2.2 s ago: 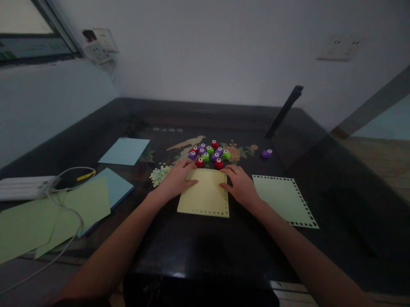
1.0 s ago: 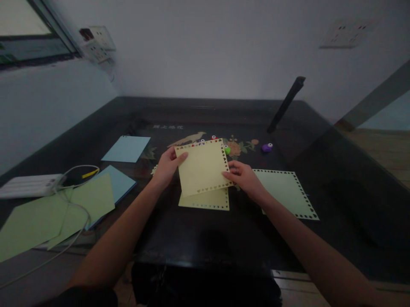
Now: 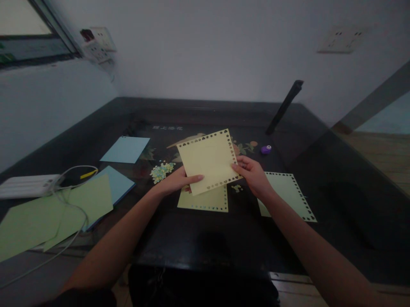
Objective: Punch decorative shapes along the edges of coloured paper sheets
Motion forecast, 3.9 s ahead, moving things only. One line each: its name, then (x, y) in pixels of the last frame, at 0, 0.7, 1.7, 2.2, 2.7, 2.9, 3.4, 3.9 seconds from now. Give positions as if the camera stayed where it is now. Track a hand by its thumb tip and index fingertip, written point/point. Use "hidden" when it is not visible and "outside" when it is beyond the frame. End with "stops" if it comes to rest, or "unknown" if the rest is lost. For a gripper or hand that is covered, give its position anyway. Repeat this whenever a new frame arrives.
yellow paper sheet with punched edges: (209, 162) (208, 163) (183, 140) (184, 142) (192, 148) (209, 156) (214, 164) (217, 163)
green craft punch: (225, 151) (225, 151) (225, 151) (226, 149) (238, 164) (249, 178) (248, 180) (245, 182)
left hand: (203, 178)/(201, 179) (206, 183)/(200, 186) (193, 160)/(191, 162) (194, 162)/(194, 165) (204, 169)/(203, 167) (220, 179)/(219, 177) (226, 183)/(227, 198) (226, 186)/(227, 200)
right hand: (231, 165)/(230, 162) (231, 165)/(230, 163) (233, 154)/(233, 153) (224, 153)/(224, 148) (234, 168)/(235, 162) (246, 185)/(245, 172) (249, 182)/(246, 176) (245, 186)/(244, 178)

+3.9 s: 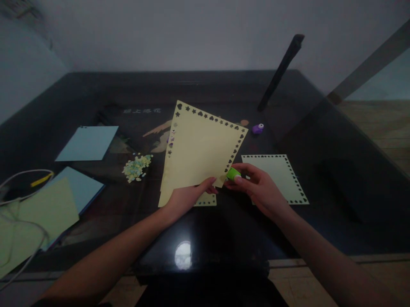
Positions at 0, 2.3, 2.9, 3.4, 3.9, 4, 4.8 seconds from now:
yellow paper sheet with punched edges: (200, 152) (208, 156) (209, 157) (205, 158) (211, 155) (211, 155) (209, 159)
green craft punch: (233, 175) (230, 182) (230, 181) (230, 183) (234, 181) stops
left hand: (213, 179)/(214, 194) (216, 183)/(215, 176) (215, 184)/(216, 177) (221, 187)/(218, 176) (215, 182)/(214, 176) unknown
right hand: (233, 179)/(232, 168) (225, 189)/(228, 180) (225, 188)/(229, 181) (226, 189)/(229, 181) (229, 188)/(234, 181) stops

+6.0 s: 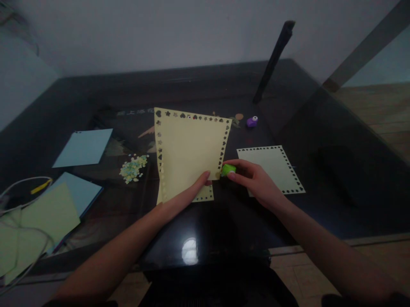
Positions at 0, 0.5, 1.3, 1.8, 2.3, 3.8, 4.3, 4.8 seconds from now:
yellow paper sheet with punched edges: (190, 153) (188, 151) (190, 149) (193, 150) (194, 149) (203, 149) (199, 143) (215, 151)
green craft punch: (228, 171) (235, 165) (233, 168) (233, 167) (238, 160) (266, 128) stops
left hand: (207, 171)/(209, 184) (205, 168)/(210, 182) (204, 168)/(208, 180) (205, 169)/(208, 179) (205, 169)/(206, 177) (203, 175)/(205, 179) (204, 171)/(205, 171) (209, 175)/(207, 179)
right hand: (226, 174)/(222, 165) (239, 157)/(226, 165) (232, 166)/(227, 166) (233, 167)/(227, 166) (240, 156)/(232, 161) (263, 130)/(265, 127) (262, 131)/(264, 128) (256, 126)/(251, 129)

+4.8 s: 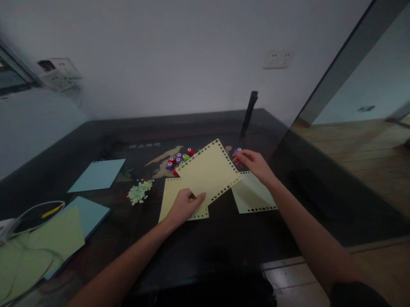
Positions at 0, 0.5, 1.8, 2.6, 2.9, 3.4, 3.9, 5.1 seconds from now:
yellow paper sheet with punched edges: (209, 174) (213, 173) (255, 189) stops
left hand: (204, 194)/(203, 199) (198, 183)/(200, 184) (237, 191)/(237, 190) (237, 194)/(238, 192) (236, 194)/(238, 192) (237, 194)/(238, 192) (236, 194)/(237, 191) (178, 182)/(180, 180)
right hand: (237, 155)/(234, 157) (230, 166)/(232, 166) (270, 184)/(270, 176) (271, 186)/(267, 178) (270, 186)/(267, 178) (270, 185)/(268, 178) (270, 185)/(267, 178) (264, 177)/(262, 176)

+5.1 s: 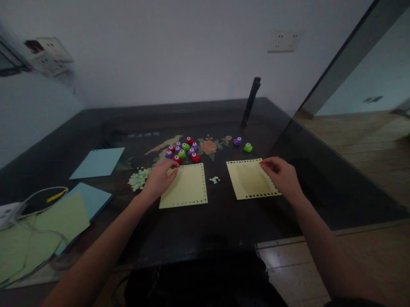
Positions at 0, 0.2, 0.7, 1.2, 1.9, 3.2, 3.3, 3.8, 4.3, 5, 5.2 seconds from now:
yellow paper sheet with punched edges: (185, 185) (185, 185) (185, 185) (185, 185) (185, 186) (182, 159) (182, 158) (183, 158) (185, 158) (225, 145) (227, 144)
left hand: (178, 170)/(180, 168) (171, 172)/(174, 168) (174, 176)/(176, 166) (174, 178)/(176, 167) (174, 177)/(176, 167) (172, 169)/(170, 178) (172, 169)/(171, 176) (172, 169)/(173, 175) (172, 168)/(171, 179) (169, 167)/(172, 164) (172, 164)/(175, 156)
right hand: (262, 166)/(261, 165) (230, 165)/(227, 165) (200, 174)/(198, 163) (201, 174)/(197, 164) (201, 174)/(201, 168) (198, 164)/(201, 166) (197, 168)/(202, 171) (198, 171)/(206, 175) (198, 172)/(199, 172) (227, 166)/(230, 171) (228, 166)/(230, 169)

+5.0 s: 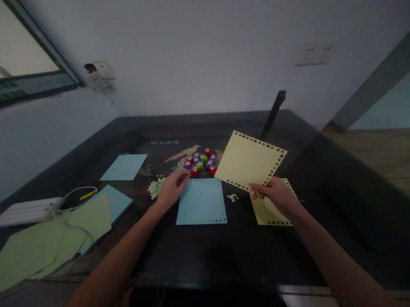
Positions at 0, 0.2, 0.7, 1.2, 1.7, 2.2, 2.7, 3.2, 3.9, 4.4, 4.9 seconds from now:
yellow paper sheet with punched edges: (249, 163) (250, 162) (251, 162) (255, 159) (259, 162) (260, 165) (260, 164) (260, 163) (252, 165) (254, 169) (254, 169)
red craft punch: (195, 171) (195, 171) (193, 171) (221, 183) (229, 192) (227, 191) (227, 190) (226, 190) (227, 191) (225, 189) (223, 188)
left hand: (187, 178)/(190, 175) (190, 175)/(194, 167) (194, 175)/(194, 168) (229, 188)/(227, 180) (230, 192)/(231, 186) (232, 193)/(229, 188) (233, 194)/(229, 187) (232, 193)/(228, 188) (232, 194)/(229, 188) (229, 192)/(227, 188) (227, 189)/(225, 187)
right hand: (249, 185)/(251, 190) (250, 185)/(252, 188) (250, 184)/(252, 186) (252, 182)/(252, 183) (254, 186)/(253, 191) (251, 190)/(254, 200) (251, 191)/(253, 199) (252, 191)/(253, 200) (250, 194)/(251, 197) (249, 194)/(253, 204) (249, 195)/(252, 203)

